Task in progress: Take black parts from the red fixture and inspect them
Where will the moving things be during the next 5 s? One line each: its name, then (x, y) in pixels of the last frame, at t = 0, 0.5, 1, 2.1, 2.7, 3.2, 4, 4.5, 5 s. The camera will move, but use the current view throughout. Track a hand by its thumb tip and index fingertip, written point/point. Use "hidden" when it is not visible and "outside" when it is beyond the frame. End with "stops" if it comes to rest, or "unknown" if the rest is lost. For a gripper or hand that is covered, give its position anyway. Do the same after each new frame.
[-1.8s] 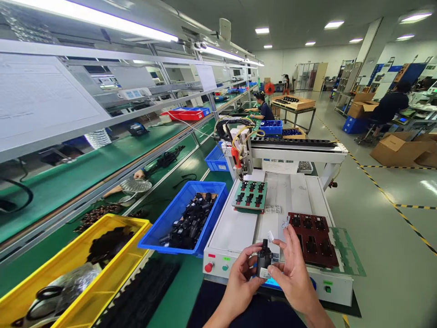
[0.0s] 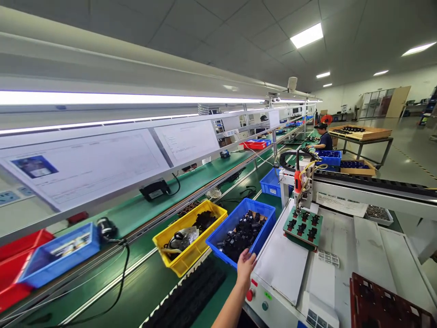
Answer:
black plastic part: (367, 291) (367, 291) (367, 291) (367, 291) (367, 291) (367, 291) (367, 291) (369, 291) (326, 306)
left hand: (257, 250)/(250, 249) (301, 314)/(299, 296) unknown

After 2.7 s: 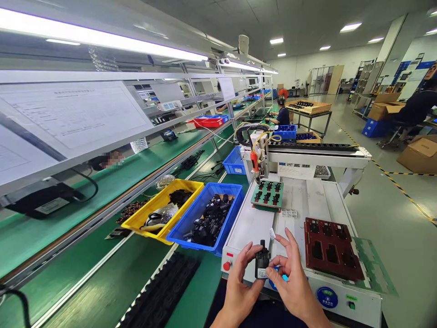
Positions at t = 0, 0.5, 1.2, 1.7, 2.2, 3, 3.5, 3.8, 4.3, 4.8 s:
black plastic part: (263, 261) (262, 256) (265, 253) hidden hidden hidden hidden hidden hidden hidden
black plastic part: (313, 227) (313, 227) (313, 227) (316, 226) (287, 249) (282, 256) (280, 257) (280, 257) (286, 263) hidden
left hand: (258, 278)/(250, 245) (256, 273)/(252, 240) (264, 265)/(260, 241) (225, 225)/(223, 223) (278, 256)/(289, 243) (287, 271)/(279, 247) (284, 271)/(279, 247) (285, 272)/(279, 247) (286, 274)/(283, 254) (239, 222)/(232, 219)
right hand: (271, 264)/(286, 232) (270, 258)/(285, 228) (262, 256)/(275, 227) (314, 222)/(323, 210) (297, 226)/(318, 207) (288, 257)/(298, 232) (283, 260)/(298, 231) (282, 266)/(289, 240) (279, 266)/(292, 236) (351, 260)/(358, 250)

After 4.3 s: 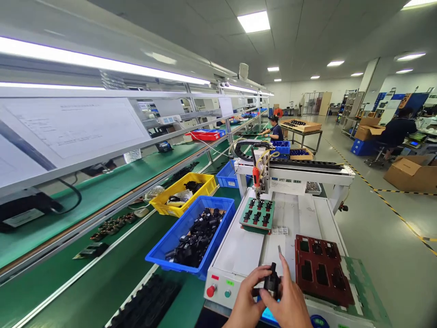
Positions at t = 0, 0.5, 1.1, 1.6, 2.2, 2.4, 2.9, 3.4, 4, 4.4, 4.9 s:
black plastic part: (339, 282) (343, 283) (293, 286) (267, 284) (268, 278) (268, 279) (267, 276) hidden hidden hidden hidden
sheet of sticker labels: (276, 278) (276, 278) (276, 278) (276, 278) (276, 278) (276, 278) (276, 278) (276, 278) (275, 274) (275, 264) (278, 256)
left hand: (272, 297)/(270, 274) (227, 239)/(221, 236) (286, 305)/(291, 285) (271, 301)/(267, 269) (271, 294)/(268, 265) (272, 295)/(268, 266) (266, 289)/(266, 266) unknown
right hand: (265, 288)/(280, 254) (340, 280)/(347, 269) (302, 265)/(309, 254) (282, 278)/(281, 290) (270, 279)/(274, 295) (269, 282)/(272, 298) (264, 283)/(276, 259) (296, 285)/(296, 280) (285, 279)/(280, 267) (285, 262)/(281, 261) (287, 255)/(284, 257)

